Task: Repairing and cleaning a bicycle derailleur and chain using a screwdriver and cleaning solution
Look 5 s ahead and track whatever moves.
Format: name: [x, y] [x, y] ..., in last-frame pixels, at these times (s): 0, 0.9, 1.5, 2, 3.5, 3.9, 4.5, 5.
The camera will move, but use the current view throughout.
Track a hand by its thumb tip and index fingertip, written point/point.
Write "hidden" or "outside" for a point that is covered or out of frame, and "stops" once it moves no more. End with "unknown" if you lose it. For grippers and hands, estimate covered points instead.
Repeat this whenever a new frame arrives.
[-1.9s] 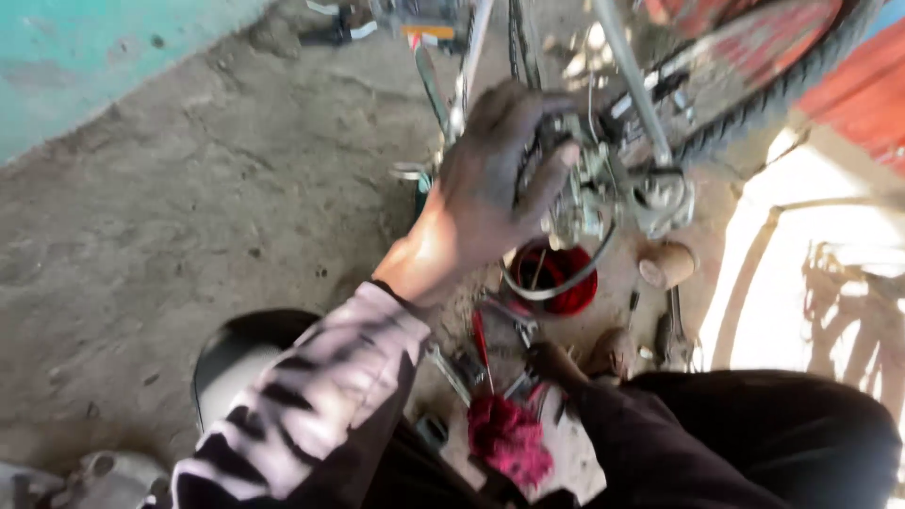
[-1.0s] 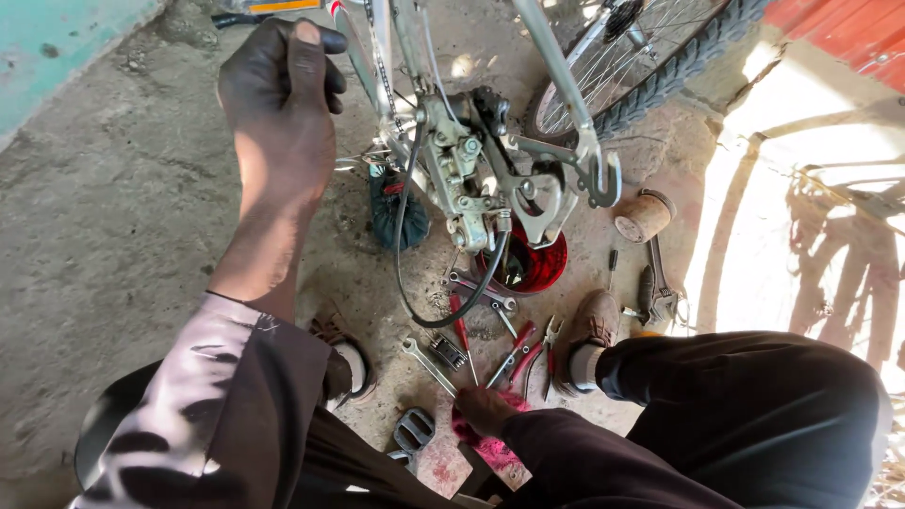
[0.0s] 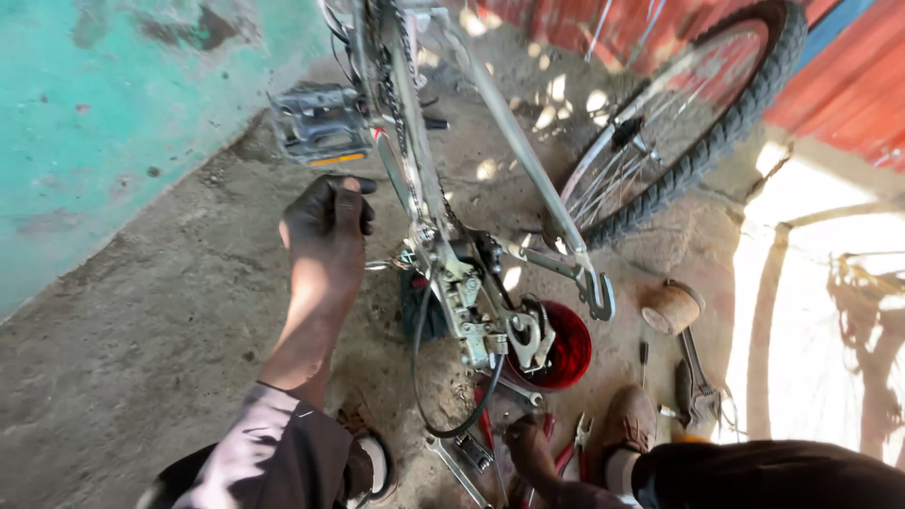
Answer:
silver rear derailleur: [474, 304] [474, 304] [474, 304] [474, 304] [517, 225] [493, 285] [486, 283] [501, 252]
L-shaped metal socket wrench: hidden [478, 359] [459, 339] [458, 333] [476, 311] [481, 320] [472, 329] [469, 328]
left hand: [347, 181]/[371, 190] [445, 405]/[466, 380] [454, 377]/[463, 367] [453, 388]/[462, 375] [460, 363]/[481, 351] [443, 356]/[470, 340] [460, 377]/[482, 345] [472, 376]/[479, 373]
right hand: [511, 451]/[507, 453] [477, 408]/[488, 391] [532, 391]/[533, 398] [513, 398]/[512, 401] [579, 282]/[586, 256] [540, 338]/[533, 248] [528, 335]/[522, 250] [512, 300]/[519, 248]

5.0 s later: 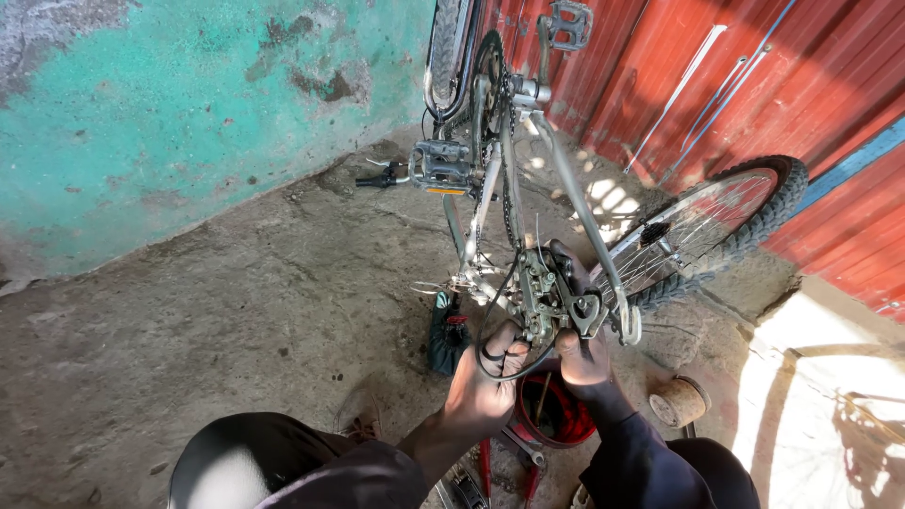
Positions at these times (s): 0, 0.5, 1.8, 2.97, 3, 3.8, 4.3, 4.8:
L-shaped metal socket wrench: [512, 341] hidden [518, 337] [515, 356] [515, 356] [466, 329] [496, 317] [501, 313]
left hand: [532, 345]/[533, 351] [526, 365]/[537, 336] [513, 356]/[530, 332] [518, 345]/[530, 334] [519, 344]/[530, 333] [515, 342]/[510, 312] [529, 332]/[516, 333] [527, 330]/[510, 328]
right hand: [546, 332]/[557, 295] [566, 342]/[571, 306] [553, 375]/[546, 359] [535, 326]/[540, 325] [535, 326]/[539, 324] [567, 327]/[567, 356] [571, 328]/[561, 328] [560, 327]/[542, 350]

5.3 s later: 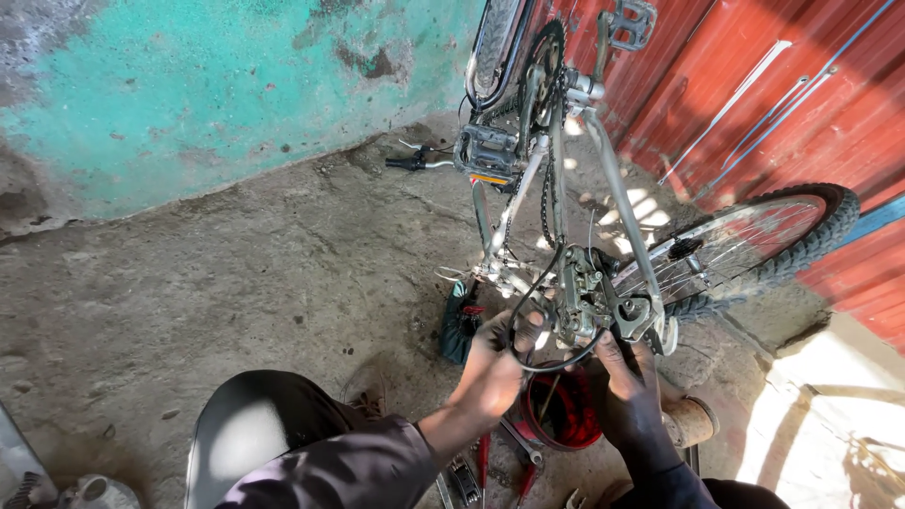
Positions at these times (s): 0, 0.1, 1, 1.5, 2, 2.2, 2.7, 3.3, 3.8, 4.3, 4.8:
L-shaped metal socket wrench: [537, 304] hidden hidden hidden hidden hidden [526, 328] [528, 327] [531, 325] [527, 329] [480, 298]
left hand: [535, 338]/[548, 317] [549, 326]/[551, 317] [546, 328]/[536, 323] [554, 330]/[538, 320] [555, 333]/[538, 322] [533, 332]/[528, 338] [534, 333]/[541, 317] [548, 337]/[551, 328] [571, 337]/[562, 330] [565, 335]/[561, 341] [492, 317]/[496, 323]
right hand: [599, 331]/[569, 350] [598, 333]/[567, 346] [570, 349]/[563, 350] [566, 349]/[560, 350] [567, 346]/[559, 343] [567, 347]/[562, 346] [569, 350]/[560, 351] [578, 338]/[583, 349] [579, 333]/[577, 353] [580, 334]/[574, 328] [633, 368]/[642, 352]

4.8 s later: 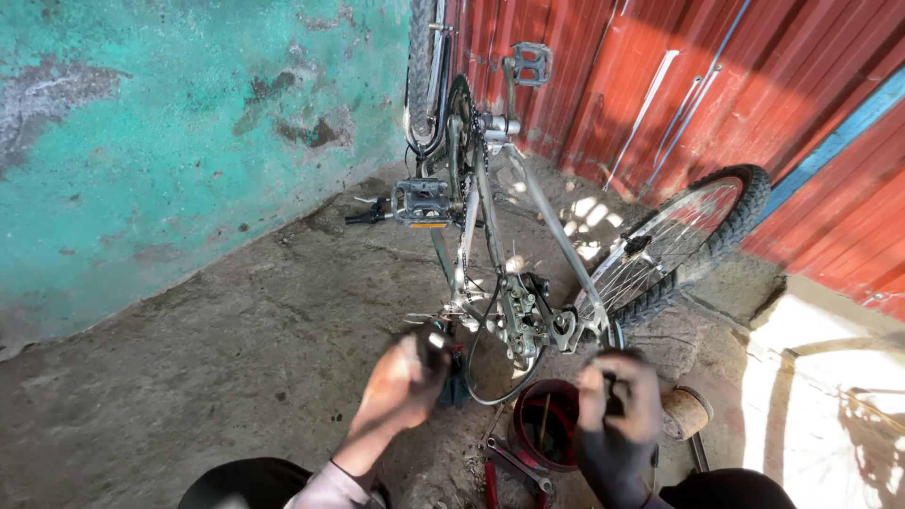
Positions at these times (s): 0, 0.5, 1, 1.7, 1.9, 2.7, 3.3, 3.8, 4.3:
silver rear derailleur: [526, 314] [528, 316] [524, 321] [545, 321] [556, 327] [537, 318] [544, 320] [547, 316] [577, 342]
L-shaped metal socket wrench: [436, 341] [489, 301] [485, 305] [494, 321] [499, 331] [465, 335] [449, 324] [476, 351] [502, 367]
bicycle chain: [472, 184] [472, 184] [472, 184] [502, 239] [502, 243] [487, 221] [487, 229] [483, 230] [520, 204]
left hand: [450, 357]/[455, 362] [527, 305]/[514, 295] [510, 293]/[510, 292] [533, 328]/[528, 282] [540, 339]/[548, 287] [498, 337]/[499, 335] [468, 320]/[468, 323] [515, 341]/[511, 311] [532, 365]/[540, 328]
right hand: [581, 379]/[588, 361] [484, 413]/[486, 408] unknown

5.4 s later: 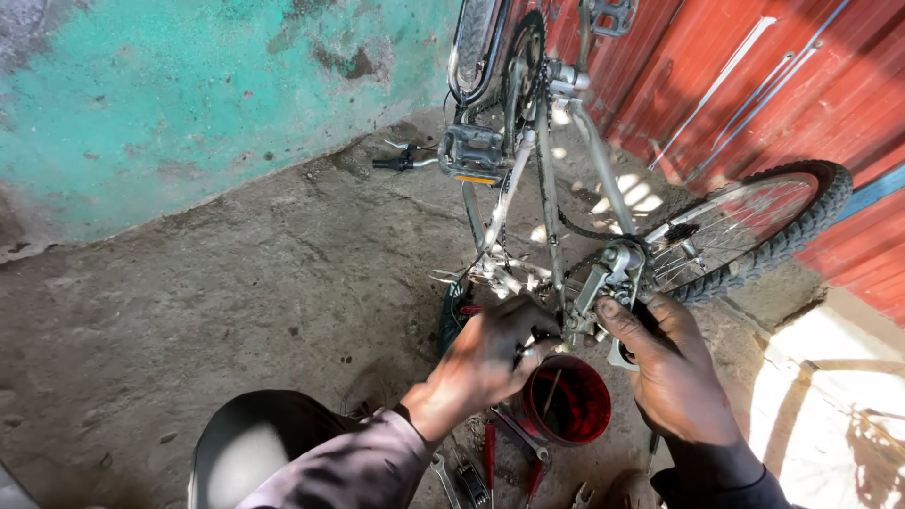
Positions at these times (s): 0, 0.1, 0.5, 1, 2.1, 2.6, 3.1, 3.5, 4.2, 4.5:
silver rear derailleur: [605, 288] [604, 291] [606, 289] [605, 291] [611, 297] [610, 298] [620, 270] [614, 258] [608, 254] [613, 269]
L-shaped metal socket wrench: [533, 349] [532, 356] [532, 346] [526, 338] [524, 346] [531, 327] [540, 304] [546, 313] [541, 312] [540, 307]
bicycle chain: [568, 223] [569, 224] [571, 213] [576, 207] [592, 208] [583, 204] [585, 192] [582, 181] [573, 179] [583, 179]
left hand: [556, 349]/[552, 332] [552, 353]/[545, 338] [556, 341]/[555, 341] [485, 389]/[490, 333] [550, 332]/[540, 341] [545, 318]/[548, 326] [571, 323]/[560, 309] [576, 326]/[569, 306] [548, 321]/[556, 300] [542, 318]/[563, 291]
right hand: [603, 302]/[594, 318] [603, 304]/[594, 315] [603, 306]/[595, 314] [598, 308]/[600, 322] [604, 305]/[595, 301] [602, 314]/[591, 308] [597, 293]/[594, 303] [592, 273]/[596, 303] [582, 279]/[584, 278] [592, 290]/[597, 270]

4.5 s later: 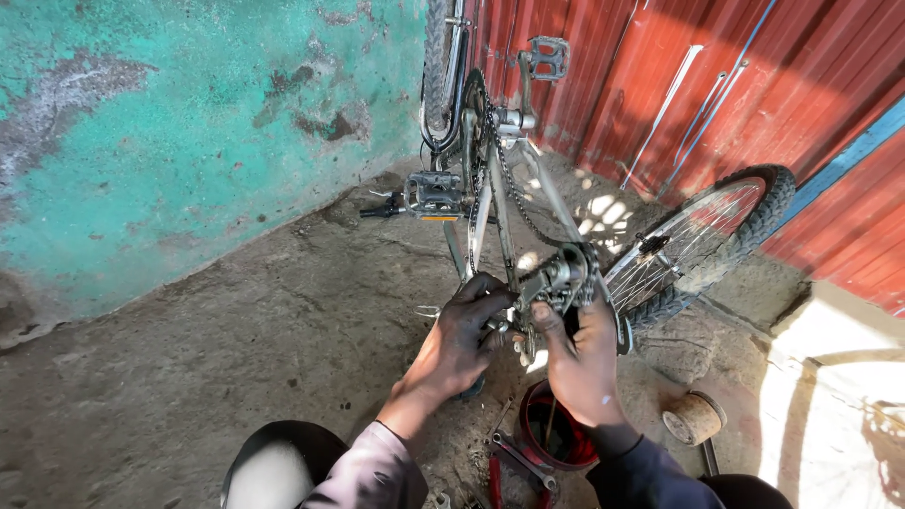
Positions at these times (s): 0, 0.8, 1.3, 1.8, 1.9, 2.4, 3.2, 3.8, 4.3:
silver rear derailleur: [556, 280] [563, 293] [560, 286] [562, 298] [561, 306] [567, 303] [559, 295] stops
L-shaped metal socket wrench: [501, 324] [506, 361] [507, 352] [510, 356] [508, 353] [511, 356] [514, 358] [494, 328] [497, 321]
left hand: [504, 333]/[519, 306] [500, 365]/[510, 342] [511, 350]/[510, 338] [509, 351]/[512, 330] [514, 347]/[511, 330] [532, 349]/[519, 332] [540, 355]/[512, 329] [500, 332]/[497, 338] [516, 329]/[508, 328]
right hand: [538, 301]/[544, 283] [543, 316]/[548, 294] [541, 309]/[553, 278] [547, 320]/[557, 307] [546, 323]/[553, 307] [548, 325]/[557, 307] [544, 318]/[554, 298] stops

